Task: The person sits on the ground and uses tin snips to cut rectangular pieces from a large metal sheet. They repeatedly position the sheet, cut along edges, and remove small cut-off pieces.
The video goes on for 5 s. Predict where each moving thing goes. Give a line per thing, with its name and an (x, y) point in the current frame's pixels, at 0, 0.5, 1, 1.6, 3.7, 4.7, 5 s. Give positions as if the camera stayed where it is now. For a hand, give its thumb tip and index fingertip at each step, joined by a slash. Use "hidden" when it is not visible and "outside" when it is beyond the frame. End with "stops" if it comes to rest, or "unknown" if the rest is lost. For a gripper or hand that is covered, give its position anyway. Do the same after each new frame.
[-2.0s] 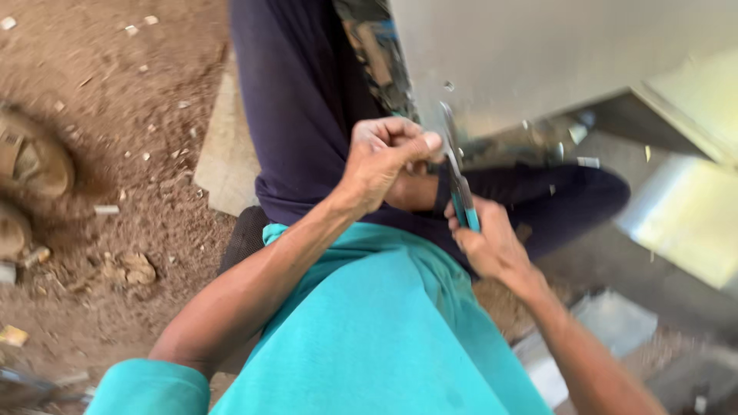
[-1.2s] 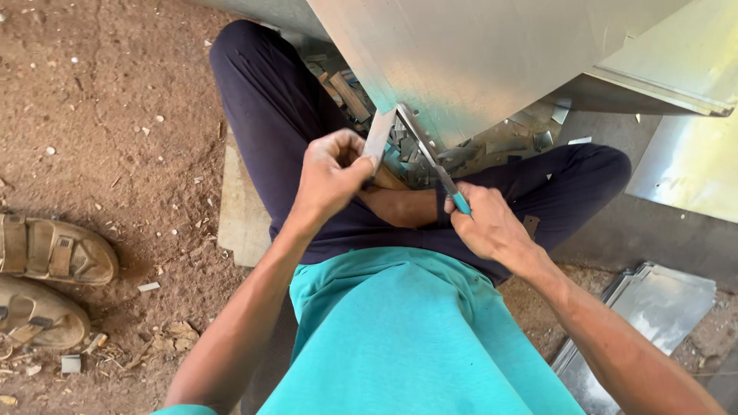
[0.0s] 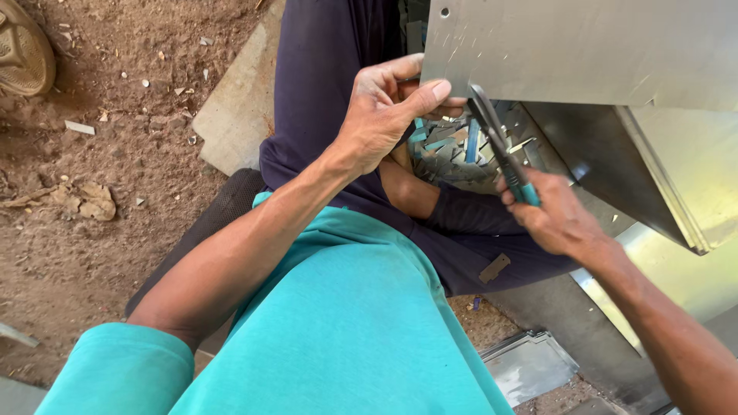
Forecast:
teal-handled tin snips: (500, 148) (496, 190) (464, 241) (465, 241) (467, 309) (458, 298) (458, 298)
large metal sheet: (582, 48) (568, 70) (576, 125) (579, 132) (704, 214) (710, 220) (684, 119)
left hand: (443, 90)/(455, 71) (491, 82)/(482, 89) (571, 233)/(567, 229) (558, 236)/(553, 232) (553, 303)/(563, 306) (626, 237)/(589, 244) (540, 198)/(513, 218)
right hand: (520, 209)/(506, 192) (517, 254)/(492, 234) (460, 275)/(465, 246) (471, 272)/(471, 257) (520, 315)/(535, 306) (540, 316)/(534, 312) (623, 303)/(615, 301)

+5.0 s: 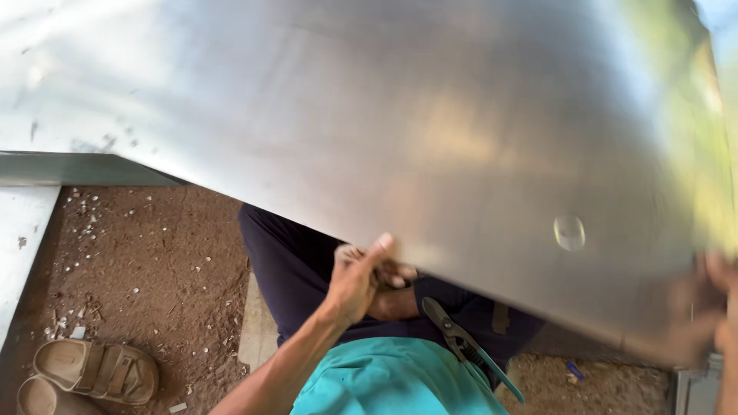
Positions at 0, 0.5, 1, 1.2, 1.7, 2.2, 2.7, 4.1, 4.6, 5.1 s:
large metal sheet: (438, 138) (370, 84) (460, 97) stops
large metal sheet: hidden (729, 147) outside outside outside outside outside (417, 150) (425, 157) (419, 164)
small dark notched metal template: (500, 317) (500, 317) (500, 317) (500, 317) (500, 317) (500, 317) (500, 317) (571, 279) (565, 263) (560, 246)
left hand: (386, 236)/(395, 258) (311, 134)/(285, 98) (305, 167)/(302, 165) (366, 231)/(366, 223) (657, 189)/(613, 195) outside outside/(737, 3) (463, 212)/(521, 201) (482, 216)/(531, 199) (474, 219)/(523, 203)
right hand: (688, 249)/(683, 254) (546, 141)/(575, 105) (674, 239)/(682, 242) (658, 262)/(655, 270) outside outside (622, 400)/(613, 401) (565, 291)/(570, 284) (524, 224)/(527, 220) (565, 256)/(570, 246)

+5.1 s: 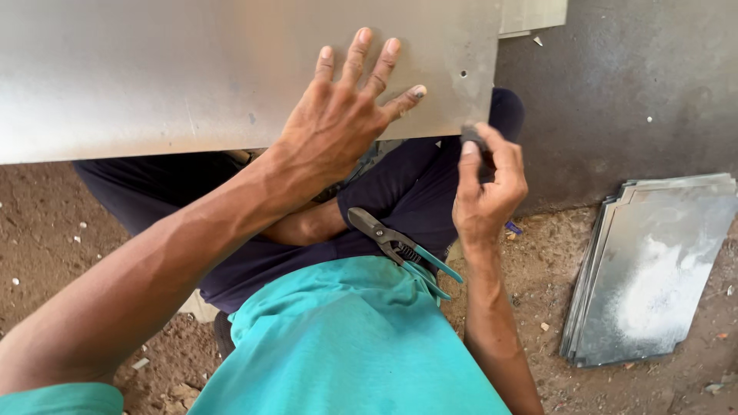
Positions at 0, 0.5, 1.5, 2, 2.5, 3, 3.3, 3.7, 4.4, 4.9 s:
teal-handled tin snips: (399, 247) (399, 247) (367, 241) (333, 204) (367, 200) (392, 207) (384, 200) (378, 201) (361, 174) (402, 161)
large metal sheet: (242, 71) (230, 85) (181, 167) (158, 188) (208, 150) (240, 135) (240, 138) (234, 144) (222, 147) (194, 143)
small dark notched metal template: (473, 137) (492, 164) (428, 186) stops
rectangular metal offcut: hidden hidden hidden hidden hidden hidden hidden hidden (394, 118) (410, 118)
left hand: (365, 124)/(422, 89) (367, 125)/(423, 89) (255, 229)/(254, 207) (266, 232)/(284, 214) (270, 189)/(293, 178) (352, 151)/(374, 157) (345, 152)/(369, 153) (341, 158)/(360, 152) (339, 158)/(350, 156) (365, 183)/(361, 200)
right hand: (479, 153)/(483, 137) (478, 153)/(480, 142) (435, 269)/(414, 250) (411, 222)/(393, 215) (417, 250)/(402, 232) (388, 263)/(376, 232) (382, 262)/(373, 237) (372, 252)/(368, 246) (364, 232)/(361, 227) (414, 209)/(415, 207)

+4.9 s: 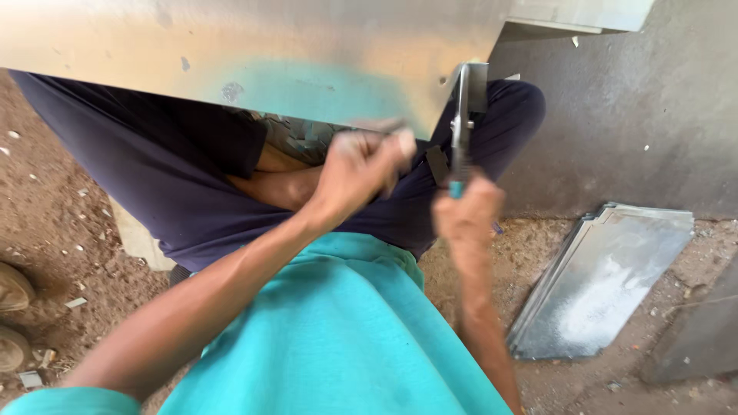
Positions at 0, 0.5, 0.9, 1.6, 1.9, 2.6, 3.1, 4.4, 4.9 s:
teal-handled tin snips: (461, 133) (444, 201) (492, 200) (468, 141) (474, 137) (452, 180) (410, 130) (456, 178) (447, 170)
large metal sheet: (265, 55) (250, 41) (250, 41) (371, 13) (364, 10) (327, 42) (310, 43) (216, 13) (286, 32)
rectangular metal offcut: (477, 88) (435, 136) (399, 177) hidden hidden hidden hidden hidden hidden
left hand: (419, 147)/(404, 165) (510, 84)/(520, 70) (397, 174)/(396, 148) (494, 81)/(485, 80) (498, 80)/(490, 82) (317, 119)/(312, 101) (326, 128)/(302, 86) (389, 106)/(395, 109) (446, 111)/(444, 105)
right hand: (445, 185)/(445, 183) (430, 254)/(426, 248) (450, 237)/(444, 230) (419, 191)/(411, 166) (423, 179)/(414, 169) (478, 231)/(458, 207) (452, 168)/(431, 154) (442, 236)/(427, 211) (424, 226)/(417, 213)

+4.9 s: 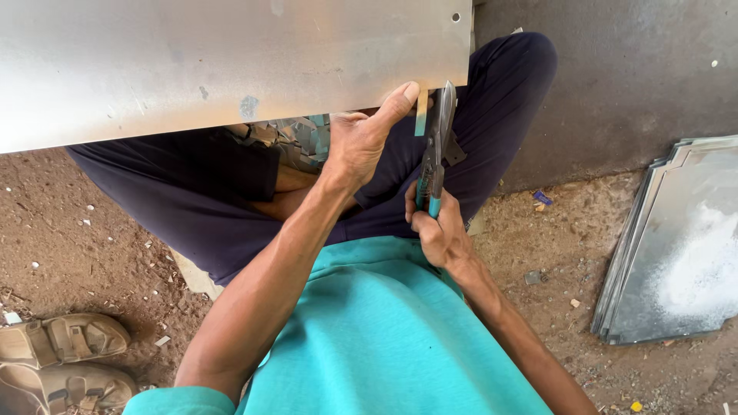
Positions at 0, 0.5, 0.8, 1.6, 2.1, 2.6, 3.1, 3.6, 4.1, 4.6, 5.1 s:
teal-handled tin snips: (436, 156) (443, 151) (457, 182) (434, 155) (428, 139) (463, 137) (458, 152) (450, 138) (483, 185) (404, 124) (415, 139)
large metal sheet: (231, 60) (228, 56) (213, 65) (205, 76) (240, 56) (242, 67) (255, 62) (238, 61) (223, 73) (231, 79) (236, 77)
thin narrow metal strip: (421, 112) (432, 111) (419, 132) hidden hidden hidden hidden hidden hidden hidden hidden
left hand: (411, 95)/(413, 88) (419, 104)/(414, 92) (405, 129)/(403, 114) (354, 104)/(364, 100) (415, 84)/(419, 75) (393, 81)/(405, 83) (409, 80)/(413, 72) (417, 85)/(417, 80) (183, 108)/(208, 105) (278, 96)/(306, 90) (315, 85)/(333, 75)
right hand: (422, 219)/(414, 207) (427, 215)/(420, 213) (458, 245)/(444, 225) (449, 211)/(442, 206) (402, 204)/(395, 198) (480, 203)/(466, 188) (443, 213)/(432, 192) (441, 193)/(443, 189) (467, 238)/(459, 233) (434, 189)/(415, 174) (411, 202)/(403, 181)

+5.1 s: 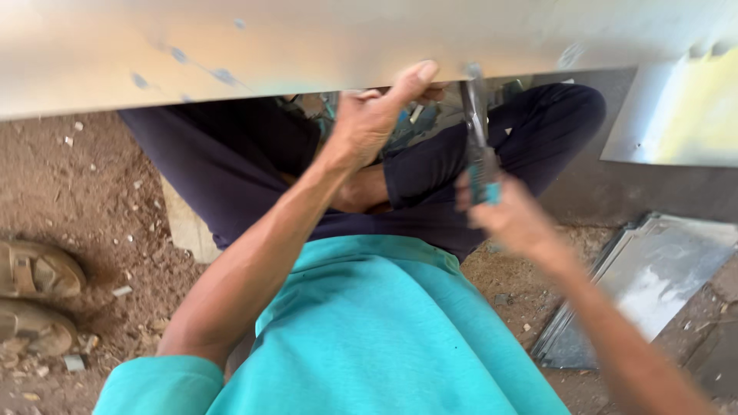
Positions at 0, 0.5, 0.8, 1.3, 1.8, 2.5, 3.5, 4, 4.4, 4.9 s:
teal-handled tin snips: (480, 150) (453, 137) (481, 128) (491, 149) (448, 171) (357, 117) (381, 125) (422, 84) (458, 205) (453, 260)
large metal sheet: (334, 44) (292, 43) (299, 26) (324, 24) (246, 39) (257, 35) (235, 70) (243, 57) (227, 53) (201, 42)
left hand: (424, 76)/(430, 70) (454, 75)/(456, 74) (443, 61)/(445, 54) (422, 119)/(409, 80) (99, 130)/(126, 117) (242, 92)/(261, 83) (349, 69)/(351, 56) (329, 38)/(344, 41) (375, 85)/(366, 52) (115, 144)/(118, 149)
right hand: (464, 208)/(453, 186) (409, 189)/(406, 187) (486, 195)/(493, 186) (463, 202)/(457, 197) (448, 220)/(439, 217) (419, 164)/(401, 151) (373, 199)/(369, 196) (457, 147)/(469, 135) (478, 247)/(482, 245) (411, 70)/(399, 53)

